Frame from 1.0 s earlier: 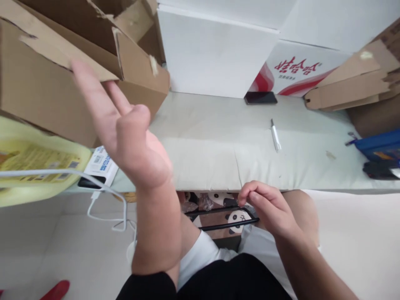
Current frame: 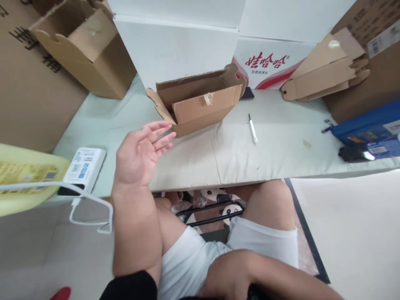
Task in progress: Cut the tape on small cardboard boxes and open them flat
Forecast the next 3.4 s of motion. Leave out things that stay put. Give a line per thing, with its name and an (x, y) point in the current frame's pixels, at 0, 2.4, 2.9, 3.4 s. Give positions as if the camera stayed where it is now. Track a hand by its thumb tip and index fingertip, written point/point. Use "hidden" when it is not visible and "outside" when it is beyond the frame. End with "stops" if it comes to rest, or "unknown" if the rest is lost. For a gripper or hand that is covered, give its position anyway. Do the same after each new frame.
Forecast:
left hand: (149, 126)/(165, 124) (200, 200)/(200, 204) (172, 114)/(165, 119) (185, 114)/(176, 113)

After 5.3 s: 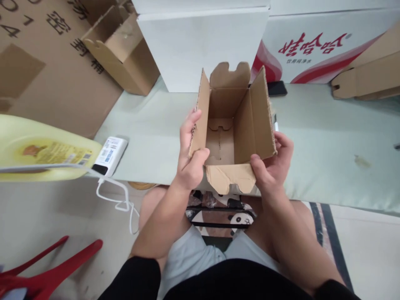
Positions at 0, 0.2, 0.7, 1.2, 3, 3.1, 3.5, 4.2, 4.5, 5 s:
small brown cardboard box: (231, 129) (236, 130) (212, 169) (222, 165) (217, 117) (228, 114) (223, 131) (225, 133) (227, 134) (230, 134)
white utility knife: (276, 124) (276, 124) (276, 124) (276, 124) (276, 124) (276, 124) (276, 124) (273, 138) (280, 136) (288, 140)
left hand: (211, 148)/(200, 113) (201, 161)/(194, 118) (179, 129)/(158, 100) (170, 116)/(183, 115) unknown
right hand: (253, 153)/(268, 132) (247, 158)/(265, 141) (241, 181)/(241, 162) (255, 172)/(252, 153) (250, 169)/(251, 135) (256, 164)/(252, 136) (247, 161)/(233, 146) (264, 148)/(266, 145) (296, 130)/(294, 136) (297, 139)/(290, 142)

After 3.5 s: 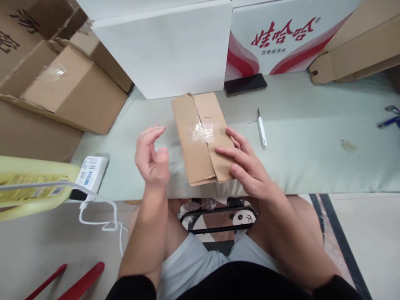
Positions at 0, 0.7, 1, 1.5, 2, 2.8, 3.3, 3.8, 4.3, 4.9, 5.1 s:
small brown cardboard box: (203, 137) (203, 140) (206, 140) (209, 140) (204, 140) (204, 140) (202, 139) (204, 140) (185, 126) (198, 127) (203, 129)
white utility knife: (261, 130) (257, 135) (261, 135) (262, 144) (234, 146) (232, 146) (223, 151) (249, 172) (251, 133) (243, 150) hidden
left hand: (166, 146)/(165, 132) (182, 156)/(190, 137) (187, 156)/(195, 137) (192, 160)/(199, 138) (191, 161)/(198, 139) (192, 160)/(198, 138) (191, 160)/(198, 140) (189, 158)/(195, 138) (163, 139)/(165, 132) (157, 143)/(168, 142) unknown
right hand: (228, 169)/(214, 154) (250, 147)/(252, 143) (276, 128)/(276, 133) (270, 145)/(266, 147) (240, 151)/(236, 145) (237, 153)/(230, 146) (227, 153)/(219, 153) (248, 172)/(238, 177) (238, 145)/(243, 130) (232, 151)/(233, 139) (225, 157)/(228, 140)

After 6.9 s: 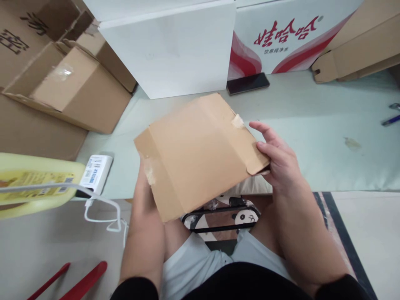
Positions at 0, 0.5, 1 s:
small brown cardboard box: (199, 155) (193, 152) (194, 165)
right hand: (254, 143)/(249, 127) (254, 134)/(244, 139) (229, 156)/(238, 133)

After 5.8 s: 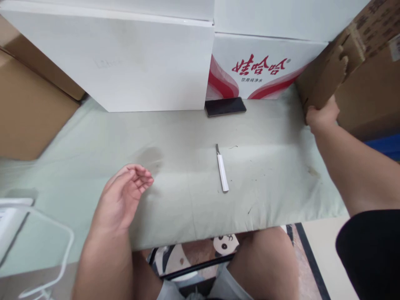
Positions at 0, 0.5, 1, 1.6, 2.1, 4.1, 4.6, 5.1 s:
small brown cardboard box: (336, 73) (329, 80) (322, 93) (293, 145) hidden hidden hidden hidden
small brown cardboard box: (31, 108) (31, 108) (31, 108) (31, 108) (19, 94) (181, 183) (192, 182) (185, 176)
stack of flattened cardboard boxes: (322, 77) (319, 78) (309, 93) (273, 146) hidden hidden hidden hidden
left hand: (142, 171)/(141, 171) (144, 172)/(141, 172) (127, 172)/(127, 173) outside/(11, 220) outside (23, 252)/(38, 237) (85, 220)/(70, 218) (82, 218)/(57, 180)
right hand: (306, 111)/(323, 90) (315, 115)/(325, 97) unknown

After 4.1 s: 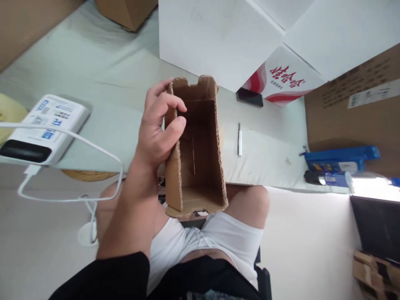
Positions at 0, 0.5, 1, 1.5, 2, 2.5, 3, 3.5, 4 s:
small brown cardboard box: (195, 146) (204, 148) (195, 143) (180, 125) (197, 128) (210, 139) (204, 133) (195, 125) (203, 120)
left hand: (187, 120)/(185, 118) (202, 121)/(197, 116) (205, 118)/(195, 90) (219, 123)/(169, 91) (223, 129)/(213, 98) (241, 122)/(236, 106) (233, 120)/(241, 113) unknown

